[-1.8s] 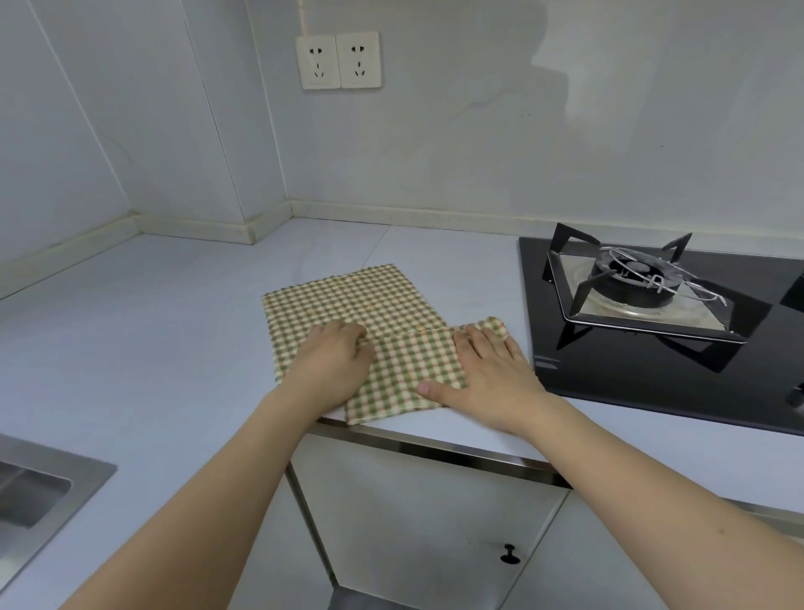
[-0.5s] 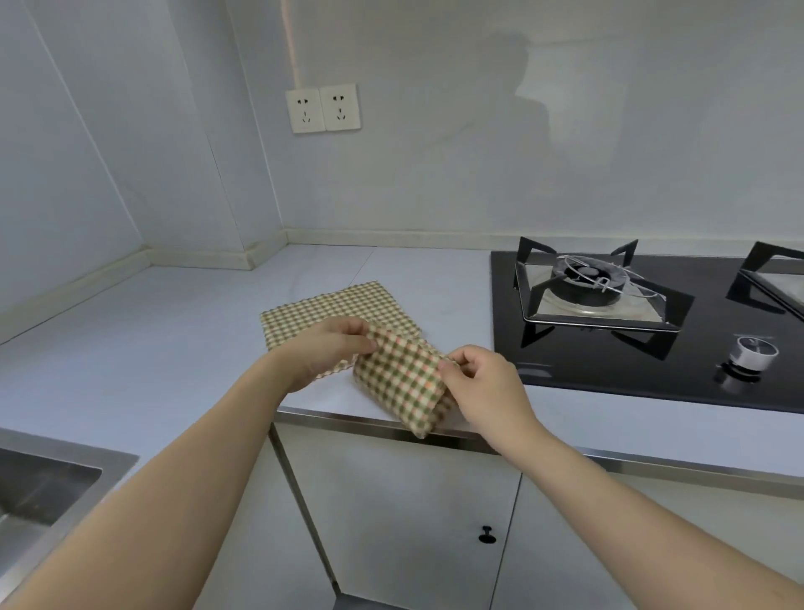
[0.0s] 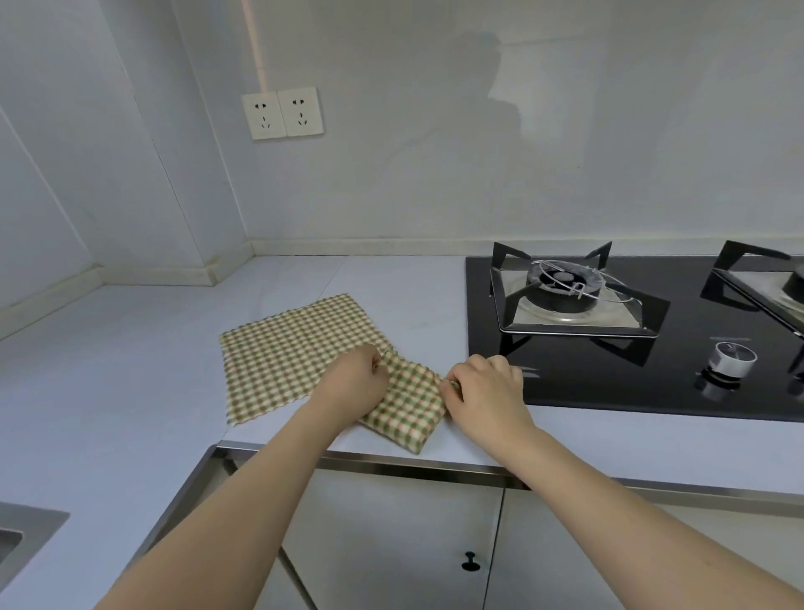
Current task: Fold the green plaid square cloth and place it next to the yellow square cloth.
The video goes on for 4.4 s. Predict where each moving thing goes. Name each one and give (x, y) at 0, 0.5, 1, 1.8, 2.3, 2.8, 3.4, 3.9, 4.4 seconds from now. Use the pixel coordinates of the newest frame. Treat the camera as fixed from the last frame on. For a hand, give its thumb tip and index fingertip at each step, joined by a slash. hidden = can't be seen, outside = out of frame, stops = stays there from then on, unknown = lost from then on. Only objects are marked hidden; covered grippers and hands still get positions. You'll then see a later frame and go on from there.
green plaid square cloth: (404, 402) (407, 404) (410, 398) (403, 409) (401, 407) (426, 364) (449, 212) (683, 98) outside
left hand: (380, 364)/(375, 374) (382, 365)/(367, 360) (404, 432)/(396, 426) (379, 418)/(391, 413) (388, 402)/(372, 386) (397, 314)/(402, 332) (420, 221)/(417, 245) (615, 115)/(602, 156) outside
right hand: (443, 376)/(448, 384) (441, 373)/(454, 383) (438, 376)/(449, 378) (435, 371)/(447, 369) (429, 383)/(435, 361) (459, 329)/(435, 342) (490, 228)/(476, 242) (711, 144)/(680, 171) outside

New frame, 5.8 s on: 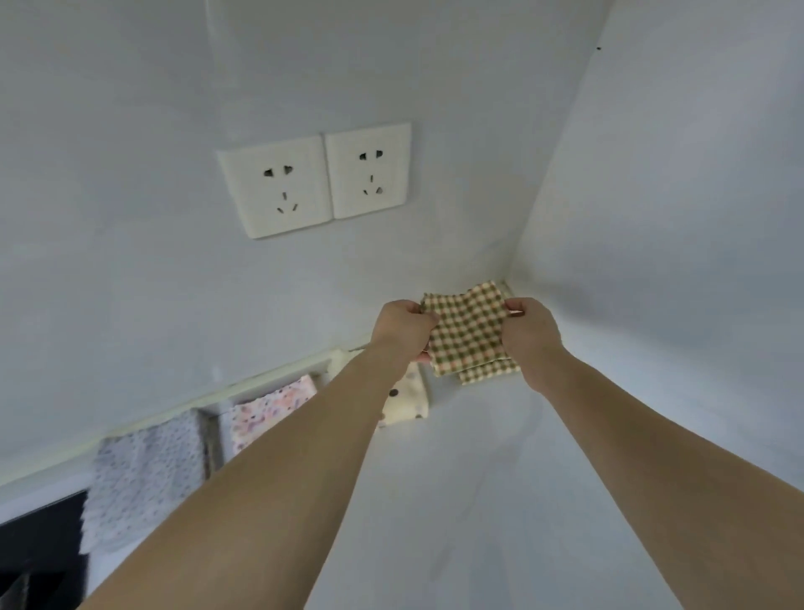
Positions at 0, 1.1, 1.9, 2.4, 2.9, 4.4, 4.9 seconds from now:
green plaid square cloth: (466, 328) (386, 436) hidden hidden hidden hidden hidden
left hand: (434, 316)/(435, 319) (132, 466)/(143, 413) unknown
right hand: (515, 329)/(502, 302) (225, 481)/(242, 409) unknown

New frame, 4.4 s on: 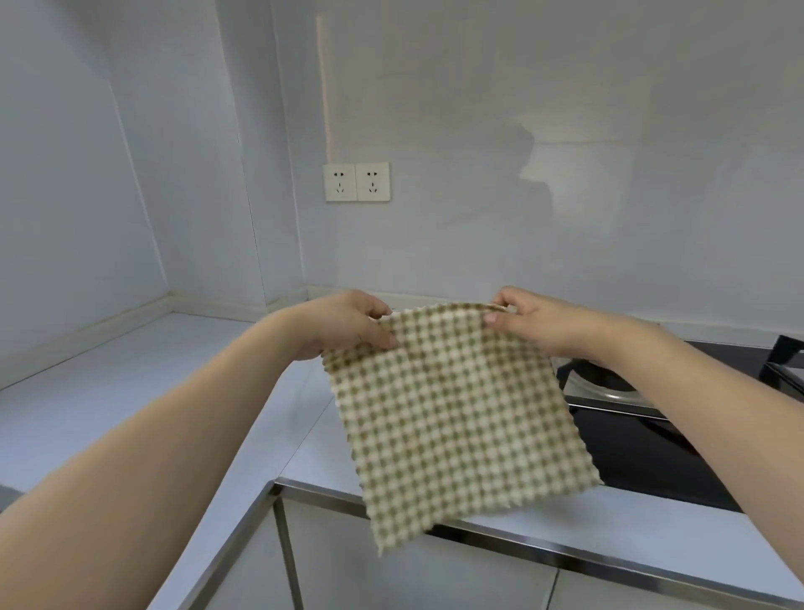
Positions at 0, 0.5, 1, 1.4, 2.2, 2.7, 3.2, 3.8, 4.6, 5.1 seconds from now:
green plaid square cloth: (455, 413) (399, 414) (395, 441) (400, 439) (399, 424) (394, 425) (395, 425) (405, 408) (406, 421) (399, 430)
left hand: (397, 344)/(401, 341) (365, 352)/(380, 351) (350, 464)/(357, 463) (348, 459)/(354, 453) (344, 417)/(346, 419) (346, 431)/(340, 418) (340, 423)/(333, 422) (333, 400)/(330, 400) (331, 398)/(325, 387) (343, 399)/(355, 404)
right hand: (481, 314)/(488, 324) (468, 357)/(456, 358) (473, 456)/(455, 451) (472, 469)/(455, 446) (463, 409)/(466, 411) (463, 409)/(467, 414) (463, 409)/(467, 415) (482, 375)/(481, 377) (470, 376)/(472, 380) (421, 403)/(428, 390)

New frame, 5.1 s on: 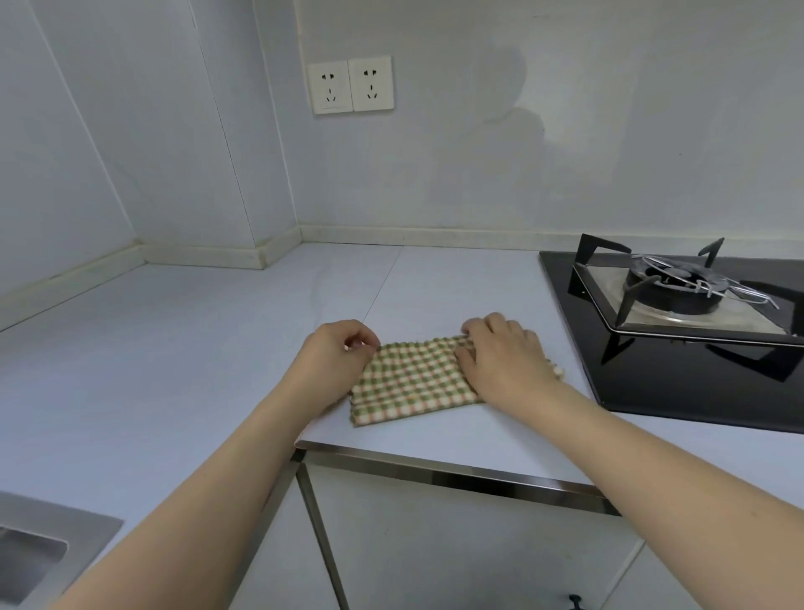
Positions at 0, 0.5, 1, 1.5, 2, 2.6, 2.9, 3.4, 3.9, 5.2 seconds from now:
green plaid square cloth: (440, 375) (432, 377) (437, 379) (455, 376) (460, 364) (449, 381) (447, 383) (447, 384) (440, 380) (451, 400)
left hand: (367, 343)/(383, 347) (376, 348)/(381, 355) (352, 355)/(322, 375) (437, 396)/(429, 356) (487, 374)/(452, 337) (388, 358)/(380, 359) (378, 364)/(359, 375) (382, 352)/(375, 368) (382, 342)/(380, 336) (380, 467)/(408, 416)
right hand: (460, 342)/(465, 327) (442, 359)/(458, 330) (455, 359)/(454, 330) (490, 339)/(482, 317) (493, 340)/(487, 316) (492, 341)/(488, 316) (492, 341)/(487, 316) (491, 342)/(487, 318) (474, 335)/(475, 305) (471, 460)/(458, 475)

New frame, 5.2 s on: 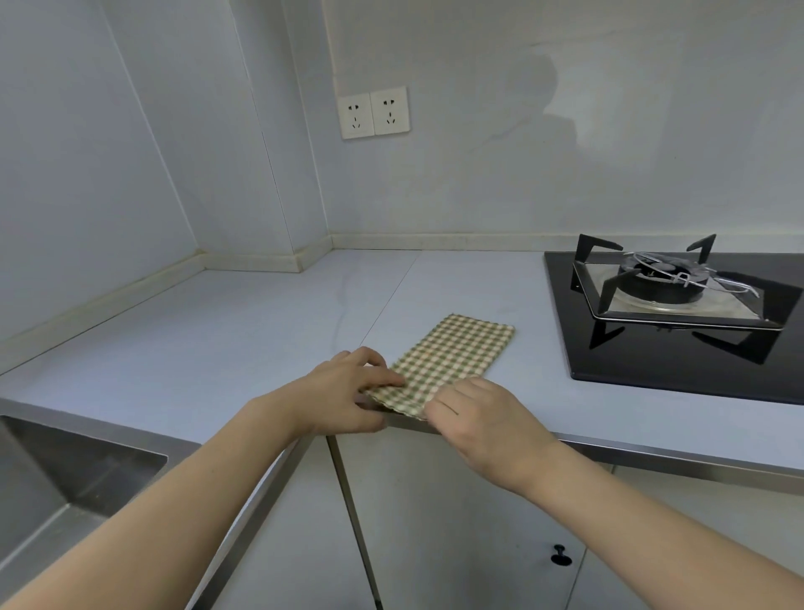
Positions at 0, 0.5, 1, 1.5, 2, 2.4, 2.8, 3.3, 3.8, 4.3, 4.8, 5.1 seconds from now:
green plaid square cloth: (442, 366) (438, 374) (434, 358) (468, 346) (467, 346) (467, 349) (468, 352) (476, 340) (469, 352) (473, 362) (491, 329) (553, 299)
left hand: (385, 415)/(409, 380) (384, 435)/(404, 378) (411, 338)/(415, 340) (446, 319)/(438, 331) (445, 313)/(434, 329) (440, 322)/(435, 326) (437, 323)/(431, 337) (481, 368)/(466, 359) (461, 371)/(450, 351) (455, 337)/(427, 327) (479, 281)/(482, 306) (522, 243)/(518, 257)
right hand: (457, 412)/(445, 422) (446, 420)/(439, 422) (452, 353)/(471, 374) (498, 323)/(516, 342) (502, 323)/(526, 335) (501, 327)/(507, 338) (498, 335)/(505, 339) (504, 346)/(518, 346) (518, 348)/(527, 344) (509, 345)/(528, 339) (510, 308)/(514, 288) (591, 246)/(562, 275)

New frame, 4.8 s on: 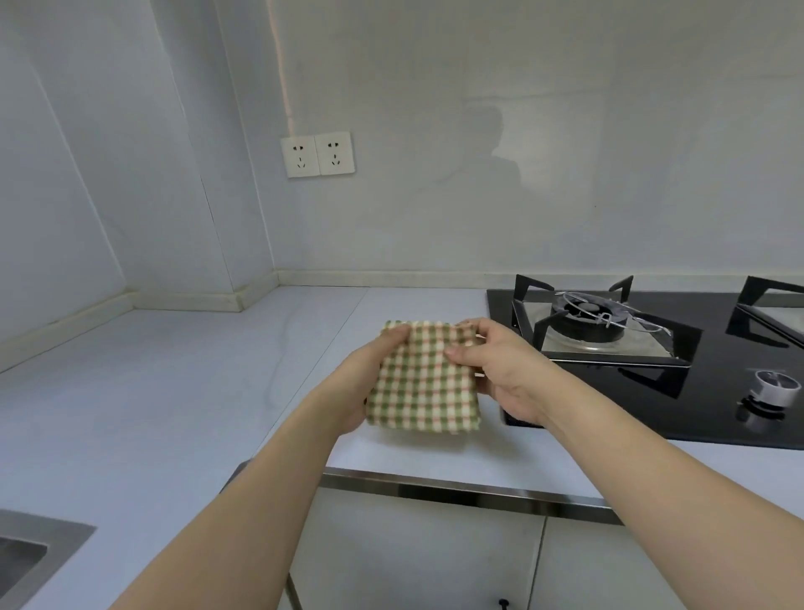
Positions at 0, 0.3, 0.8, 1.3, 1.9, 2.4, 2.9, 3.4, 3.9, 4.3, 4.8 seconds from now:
green plaid square cloth: (425, 377) (482, 346) (515, 266) (693, 156) outside outside outside outside outside outside outside
left hand: (411, 330)/(417, 352) (449, 293)/(447, 306) (482, 230)/(480, 239) (648, 106)/(648, 120) outside outside outside outside outside outside outside
right hand: (441, 356)/(445, 337) (515, 295)/(492, 321) (551, 226)/(543, 251) (750, 115)/(726, 148) outside outside outside outside outside outside outside

